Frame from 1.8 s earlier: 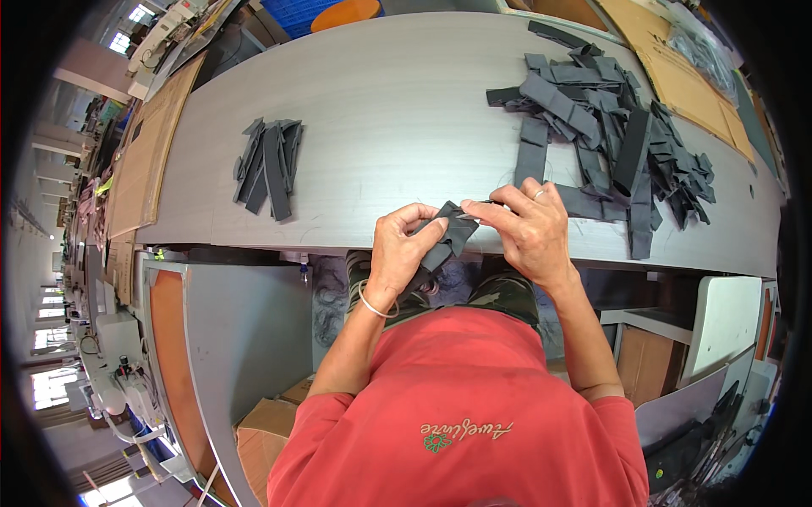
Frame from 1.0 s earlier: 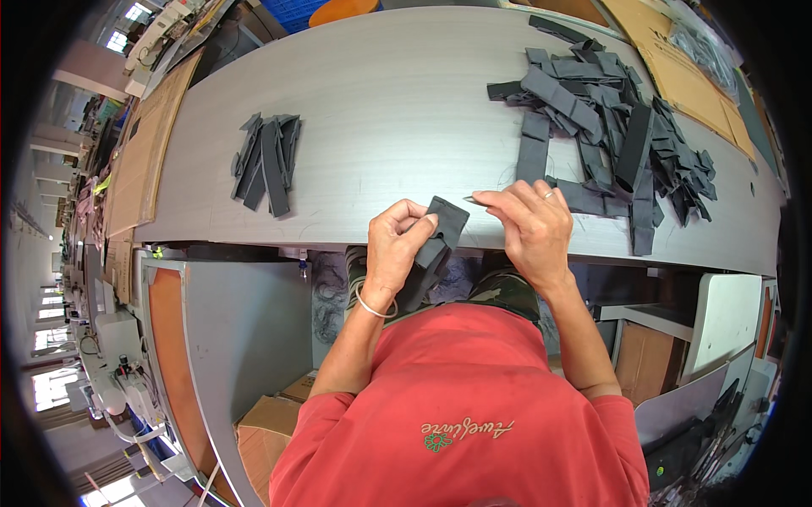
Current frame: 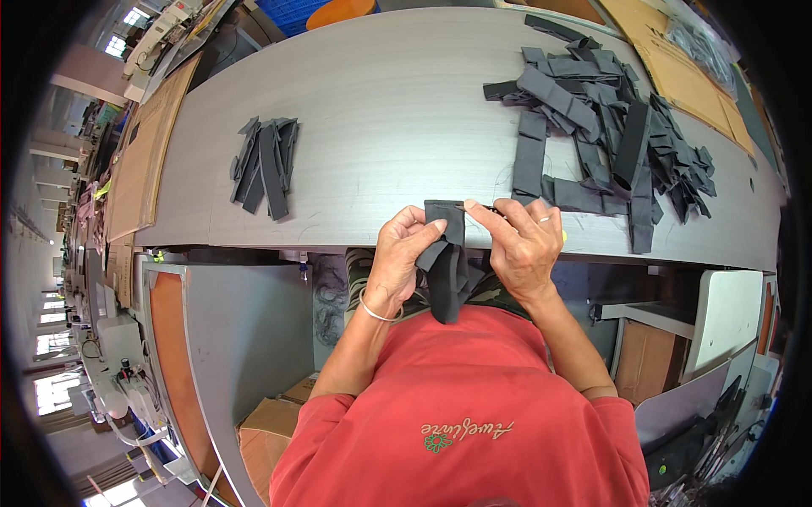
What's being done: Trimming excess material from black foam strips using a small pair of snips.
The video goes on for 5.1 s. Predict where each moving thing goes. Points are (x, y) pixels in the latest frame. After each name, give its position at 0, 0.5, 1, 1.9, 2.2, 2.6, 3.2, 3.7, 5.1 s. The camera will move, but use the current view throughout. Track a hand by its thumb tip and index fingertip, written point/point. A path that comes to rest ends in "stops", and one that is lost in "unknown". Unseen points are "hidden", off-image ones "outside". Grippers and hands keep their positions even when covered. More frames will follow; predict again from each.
small thread snips with yellow cord: (488, 209) (484, 228) (490, 231) (480, 249) (478, 246) (464, 251) (466, 261) (490, 225) (465, 233)
black foam strip with gray fabric tabs: (445, 256) (442, 210) (437, 209) (441, 214) (434, 213) (439, 216) (433, 210) (435, 214) (452, 220)
left hand: (441, 219)/(435, 219) (438, 237)/(428, 209) (435, 242)/(425, 236) (438, 243)/(429, 238) (434, 240)/(423, 236) (437, 243)/(426, 238) (430, 233)/(413, 212) (437, 236)/(432, 218) (451, 249)/(450, 238)
right hand: (500, 221)/(472, 201) (462, 232)/(461, 218) (480, 240)/(479, 223) (478, 253)/(478, 241) (475, 250)/(475, 239) (460, 254)/(458, 242) (461, 265)/(451, 252) (482, 236)/(479, 215) (465, 237)/(462, 220)

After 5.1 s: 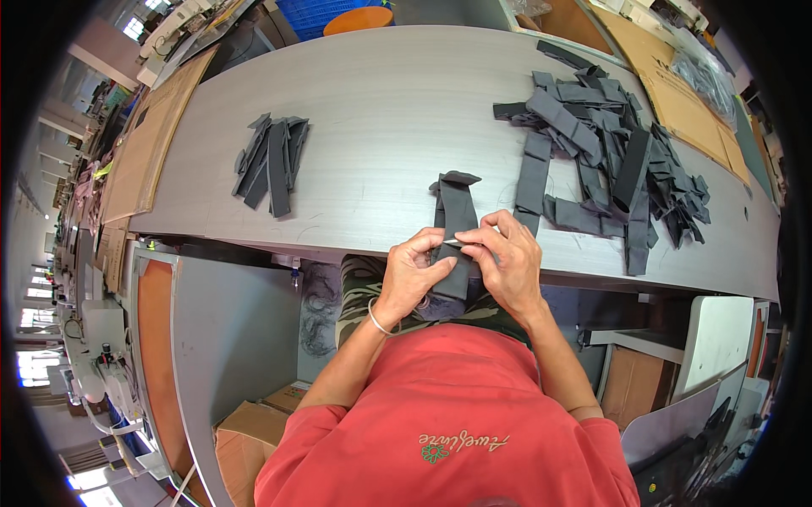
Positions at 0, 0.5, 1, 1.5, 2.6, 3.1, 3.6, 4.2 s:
small thread snips with yellow cord: (467, 245) (503, 235) (517, 228) (486, 231) (490, 248) (489, 248) (488, 247) (483, 243)
black foam strip with gray fabric tabs: (454, 232) (457, 232) (445, 224) (458, 214) (459, 221) (458, 221) (455, 222) (451, 220)
left hand: (451, 260)/(451, 249) (453, 267)/(453, 253) (444, 264)/(440, 251) (465, 223)/(452, 192) (466, 234)/(450, 211) (467, 233)/(448, 207) (464, 233)/(448, 209) (459, 230)/(451, 208)
right hand: (467, 248)/(465, 231) (483, 226)/(487, 222) (489, 223)/(493, 208) (466, 232)/(471, 201) (498, 250)/(492, 239) (499, 247)/(492, 243) (498, 247)/(490, 239) (496, 247)/(479, 233)

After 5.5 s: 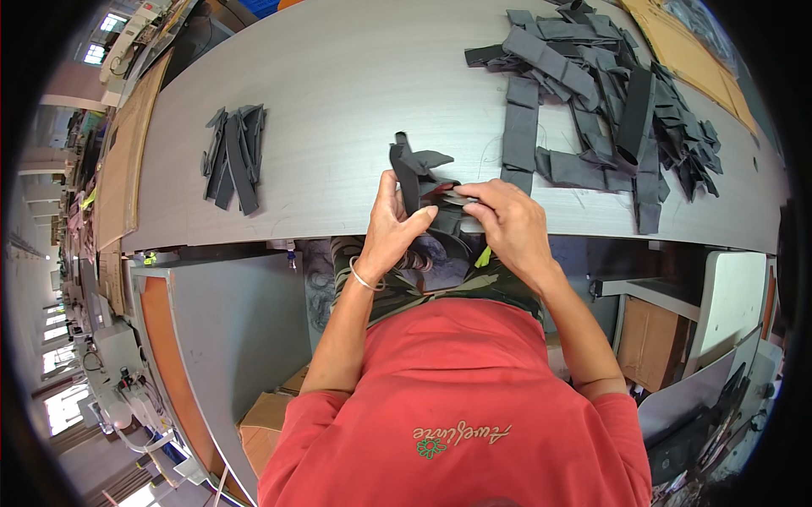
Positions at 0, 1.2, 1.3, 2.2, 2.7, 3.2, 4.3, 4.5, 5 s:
small thread snips with yellow cord: (467, 200) (504, 233) (491, 223) (447, 212) (445, 224) (458, 243) (527, 171) (473, 200) (461, 219)
black foam strip with gray fabric tabs: (422, 190) (419, 192) (418, 192) (411, 192) (404, 202) (396, 203) (246, 145) (231, 146) (296, 135)
black foam strip with gray fabric tabs: (519, 134) (519, 134) (519, 134) (519, 134) (519, 134) (519, 134) (519, 134) (468, 145) (442, 162)
left hand: (432, 207)/(416, 174) (428, 206)/(407, 180) (428, 206)/(407, 179) (429, 213)/(406, 185) (419, 228)/(396, 192) (411, 231)/(378, 175) (264, 139)/(219, 121) (246, 149)/(213, 140) (458, 161)/(416, 129)
right hand: (470, 209)/(463, 196) (468, 247)/(469, 240) (470, 235)/(471, 224) (459, 214)/(448, 205) (450, 237)/(428, 220) (464, 247)/(437, 242) (514, 175)/(520, 150) (470, 208)/(464, 169) (462, 222)/(438, 197)

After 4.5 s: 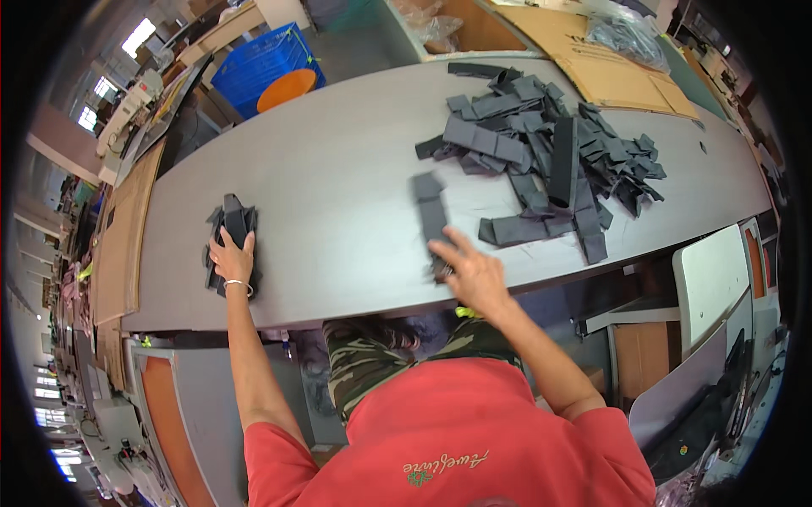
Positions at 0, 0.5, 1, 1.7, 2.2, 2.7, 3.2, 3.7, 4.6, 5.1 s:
small thread snips with yellow cord: (444, 271) (436, 289) (438, 287) (442, 281) (441, 282) (434, 271) (426, 300) (426, 315) (406, 267) (417, 290)
black foam strip with gray fabric tabs: (235, 234) (293, 227) (264, 240) stops
black foam strip with gray fabric tabs: (434, 226) (414, 243) (409, 241) (409, 241) (409, 241) (391, 259) (397, 254) (378, 277) (382, 294) (361, 294)
left hand: (248, 238)/(218, 228) (428, 241)/(391, 217) (307, 241)/(292, 224) (268, 272)/(261, 270) (314, 301)/(302, 286) (371, 285)/(368, 272) (385, 257)/(379, 245) (362, 262)/(387, 254) (355, 272)/(397, 276) (333, 270)/(374, 272)
right hand: (443, 279)/(433, 246) (438, 291)/(414, 273) (441, 288)/(418, 272) (448, 281)/(423, 265) (447, 283)/(423, 266) (442, 274)/(420, 257) (434, 308)/(415, 269) (405, 338)/(395, 297) (410, 272)/(399, 256) (420, 291)/(406, 280)

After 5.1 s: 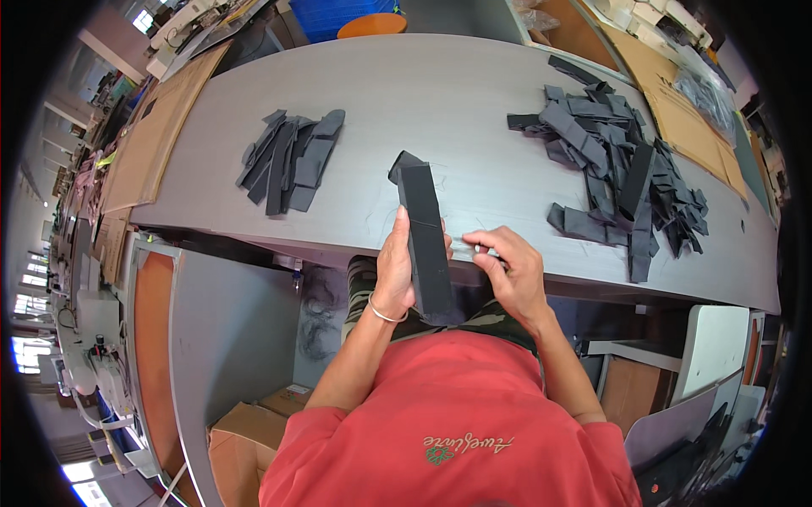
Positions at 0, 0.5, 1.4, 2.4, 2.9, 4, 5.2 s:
small thread snips with yellow cord: (480, 250) (458, 269) (517, 223) (496, 223) (455, 259) (499, 248) (483, 246)
black foam strip with gray fabric tabs: (424, 237) (421, 238) (463, 215) (440, 204) (430, 203) (444, 221) (449, 225)
left hand: (394, 206)/(436, 220) (388, 206)/(429, 217) (453, 237)/(453, 198) (437, 228)/(439, 201) (436, 226)/(422, 196) (453, 248)/(427, 200) (444, 234)/(440, 224)
right hand: (482, 252)/(472, 237) (461, 274)/(456, 260) (492, 215)/(486, 222) (482, 228)/(480, 212) (454, 264)/(449, 247) (482, 242)/(475, 224) (478, 248)/(478, 238)

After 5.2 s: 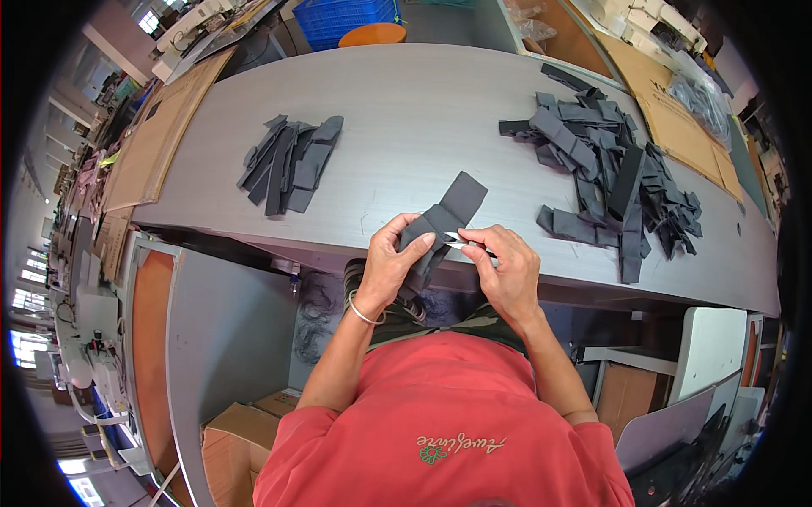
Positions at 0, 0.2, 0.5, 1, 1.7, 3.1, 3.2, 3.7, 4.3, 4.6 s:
small thread snips with yellow cord: (471, 245) (471, 249) (466, 238) (480, 239) (459, 254) (454, 249) (466, 233) (463, 258) (467, 274) (462, 259)
black foam strip with gray fabric tabs: (439, 226) (440, 230) (445, 228) (439, 243) (432, 217) (446, 215) (438, 212) (446, 225) (428, 221) (433, 193)
left hand: (433, 233)/(430, 225) (435, 238)/(432, 229) (440, 248)/(433, 237) (431, 258)/(433, 242) (410, 246)/(402, 245) (420, 255)/(413, 250) (415, 241)/(402, 234) (417, 232)/(435, 229) (428, 234)/(429, 223) (449, 241)/(435, 228)
right hand: (466, 247)/(466, 237) (467, 247)/(467, 240) (464, 239)/(466, 231) (465, 236)/(468, 228) (450, 253)/(448, 241) (439, 244)/(445, 234) (442, 245)/(453, 221) (459, 257)/(445, 248) (469, 272)/(448, 260) (464, 260)/(452, 249)

